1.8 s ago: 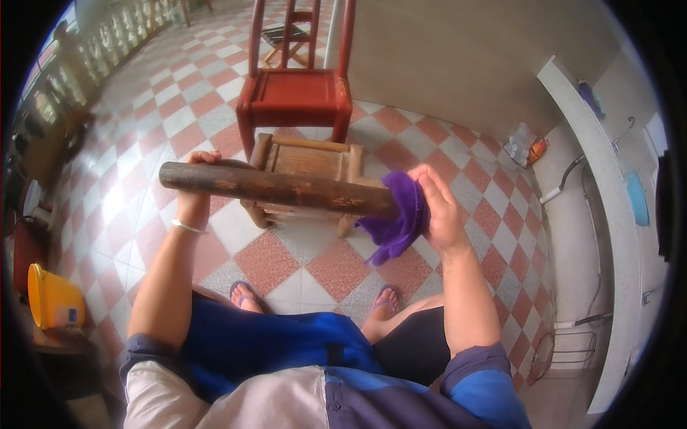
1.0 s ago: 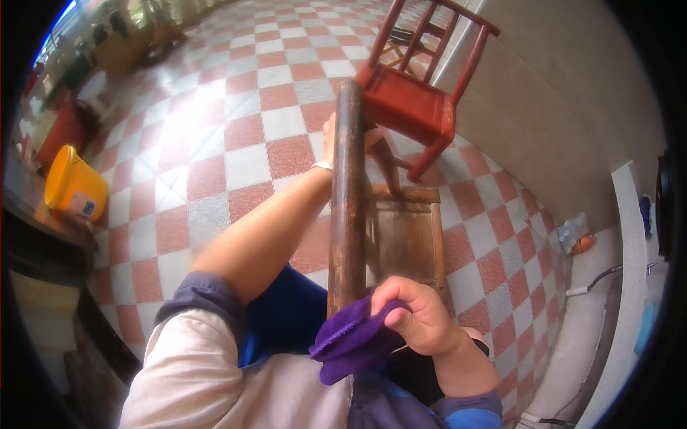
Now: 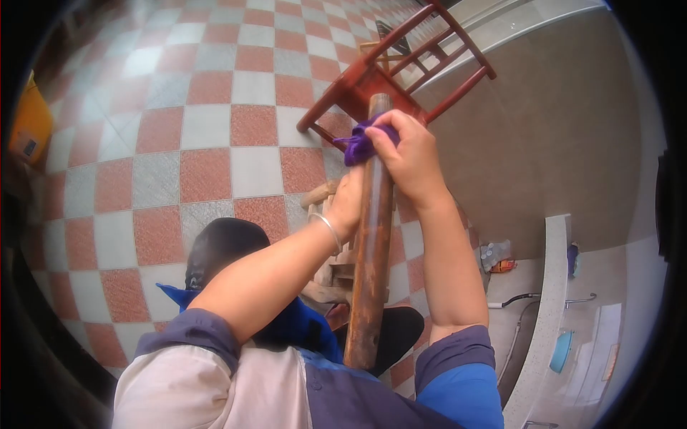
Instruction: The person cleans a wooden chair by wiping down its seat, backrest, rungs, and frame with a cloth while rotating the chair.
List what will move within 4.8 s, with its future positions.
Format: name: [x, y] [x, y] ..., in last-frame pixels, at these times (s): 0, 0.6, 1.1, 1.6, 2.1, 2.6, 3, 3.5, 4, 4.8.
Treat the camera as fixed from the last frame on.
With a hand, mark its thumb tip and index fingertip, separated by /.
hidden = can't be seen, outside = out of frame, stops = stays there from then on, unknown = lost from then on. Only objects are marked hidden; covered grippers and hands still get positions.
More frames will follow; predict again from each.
brown wooden chair: [365, 241] [365, 241] [368, 229] [370, 225] [363, 232] [369, 231] [396, 222] [371, 235] [368, 249] [331, 212]
purple cloth: [363, 143] [355, 150] [355, 239] [370, 267] [362, 94] [365, 337] [387, 237] [339, 278] [336, 274] [354, 218]
left hand: [379, 165]/[385, 163] [369, 158]/[385, 162] [361, 158]/[387, 173] [358, 157]/[386, 176] [355, 156]/[385, 172] [351, 156]/[385, 173] [366, 166]/[378, 176] [350, 169]/[356, 177] [342, 199]/[330, 195] [304, 123]/[287, 116]
right hand: [371, 136]/[379, 133] [362, 144]/[372, 138] [371, 238]/[372, 226] [369, 288]/[370, 275] [370, 86]/[375, 88] [368, 350]/[369, 341] [383, 253]/[387, 243] [347, 278]/[344, 275] [352, 252]/[348, 254] [339, 232]/[337, 229]

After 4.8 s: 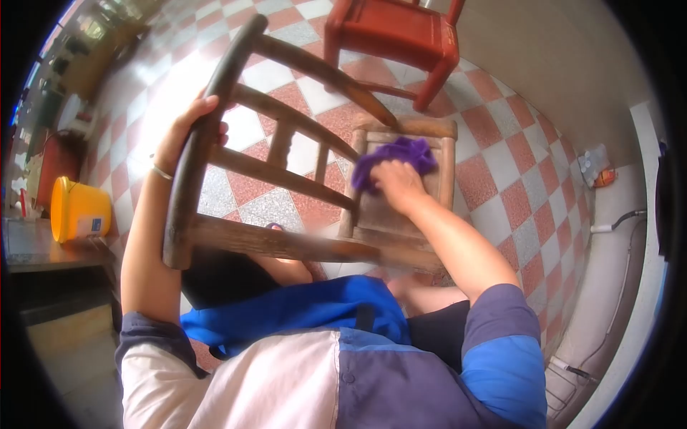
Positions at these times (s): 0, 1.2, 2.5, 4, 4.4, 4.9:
brown wooden chair: [322, 166] [337, 187] [365, 203] [371, 205] [362, 206] [374, 212]
purple cloth: [395, 161] [432, 146] [414, 203] [337, 198] [350, 215] [352, 215]
left hand: [215, 94]/[224, 94] [234, 174]/[241, 179] [274, 229]/[300, 233] [280, 229]/[305, 236] stops
right hand: [382, 182]/[379, 180] [426, 168]/[427, 164] [418, 188]/[418, 188] [305, 207]/[307, 205] [340, 229]/[343, 224] [352, 214]/[358, 213]

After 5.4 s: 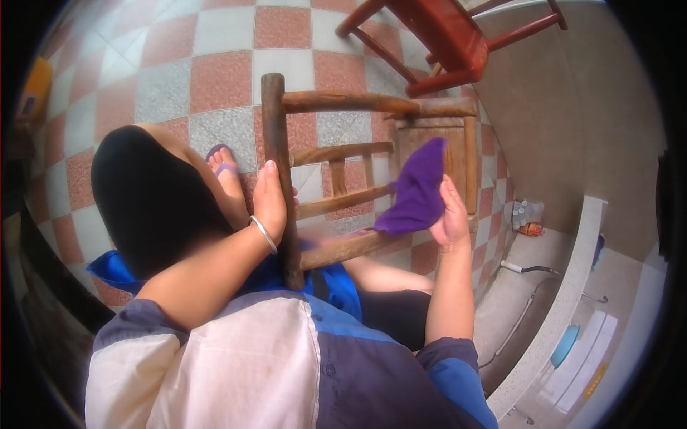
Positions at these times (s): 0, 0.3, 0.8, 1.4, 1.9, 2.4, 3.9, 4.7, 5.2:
brown wooden chair: [368, 169] [365, 170] [361, 173] [390, 156] [413, 168] [412, 176] [401, 172] [403, 169] [406, 165]
purple cloth: [416, 191] [368, 173] [367, 167] [425, 207] [371, 233] [377, 236] [405, 237] [408, 223] [412, 250]
left hand: [269, 162]/[285, 173] [268, 160]/[285, 174] [268, 160]/[285, 174] [306, 144]/[320, 141] [306, 170]/[331, 199] [318, 179]/[342, 204] [311, 191]/[336, 218] [315, 189]/[339, 217] [326, 186]/[354, 219]
right hand: [437, 182]/[424, 173] [374, 182]/[379, 166] [367, 157]/[365, 163] [430, 193]/[434, 180] [382, 232]/[391, 234] [393, 233]/[399, 235] [410, 214]/[413, 218] [426, 218]/[412, 212] [414, 235]/[399, 226]

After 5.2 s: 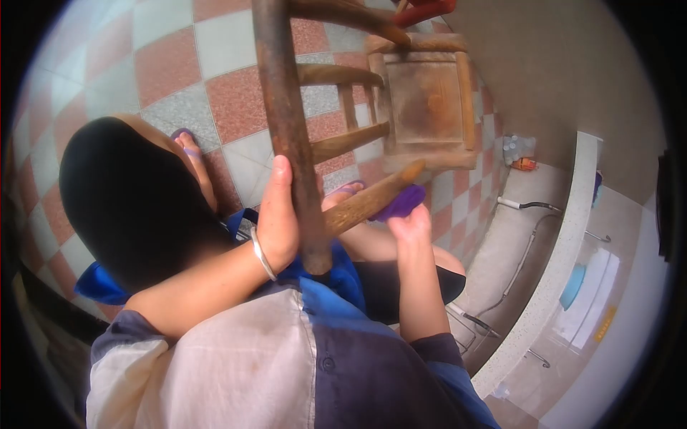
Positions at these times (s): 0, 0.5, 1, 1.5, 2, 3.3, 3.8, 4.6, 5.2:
brown wooden chair: [370, 107] [371, 114] [365, 112] [368, 112] [373, 116] hidden [416, 62] [384, 53] [388, 58]
purple cloth: [399, 203] [421, 158] [392, 174] [405, 158] [383, 171] hidden [349, 122] [310, 165] [298, 163]
left hand: [272, 152]/[318, 183] [265, 157]/[306, 187] [255, 161]/[298, 189] [258, 161]/[301, 189] [254, 157]/[296, 185] unknown
right hand: [399, 186]/[380, 179] [418, 167]/[422, 166] [396, 159]/[392, 158] [416, 155]/[411, 153] [411, 159]/[403, 155] unknown

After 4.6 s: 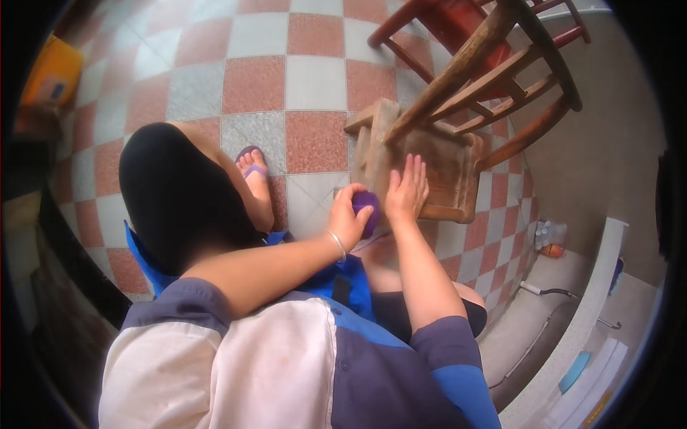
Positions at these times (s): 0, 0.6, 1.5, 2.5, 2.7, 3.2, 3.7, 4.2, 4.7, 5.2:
purple cloth: [366, 209] [354, 206] [358, 173] [369, 178] [371, 146] [392, 114] [358, 186] [370, 143] [377, 163] [412, 198]
left hand: [366, 207]/[359, 189] [366, 222]/[355, 203] [358, 171]/[355, 166] [372, 181]/[366, 167] [373, 147]/[372, 142] [388, 123]/[393, 103] [361, 182]/[359, 175] [375, 143]/[370, 139] [380, 176]/[375, 164] [392, 207]/[405, 183]
right hand: [392, 173]/[410, 156] [393, 172]/[410, 156] [393, 173]/[410, 156] [395, 182]/[411, 161] [394, 181]/[411, 160] [394, 180]/[411, 161] [395, 180]/[411, 161] [395, 177]/[411, 159] [396, 177]/[412, 160] [431, 197]/[416, 192]

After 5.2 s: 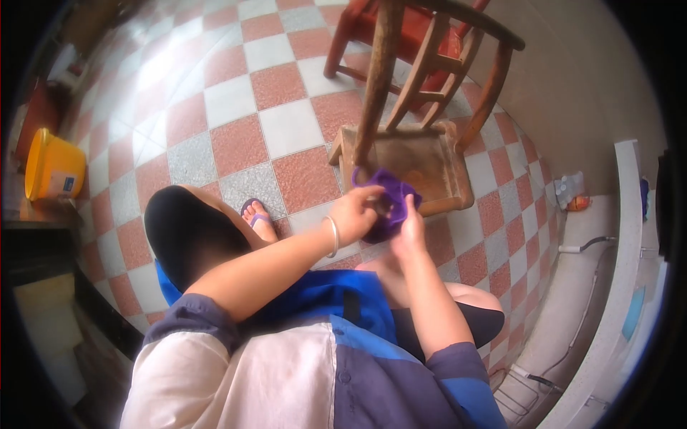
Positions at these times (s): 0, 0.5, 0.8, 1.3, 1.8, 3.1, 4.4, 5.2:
purple cloth: [391, 201] [388, 194] [385, 140] [394, 196] [373, 168] [391, 183] [443, 190] [386, 180]
left hand: [369, 214]/[377, 189] [345, 171]/[349, 172] [345, 173]/[346, 173] [324, 159]/[329, 164] [331, 167]/[320, 165] [336, 170]/[324, 167] stops
right hand: [410, 194]/[398, 195] [385, 216]/[392, 203] [371, 148]/[378, 139] [396, 203]/[392, 189] [381, 168]/[381, 146] [392, 205]/[379, 202] [444, 182]/[449, 171] [384, 198]/[381, 189]

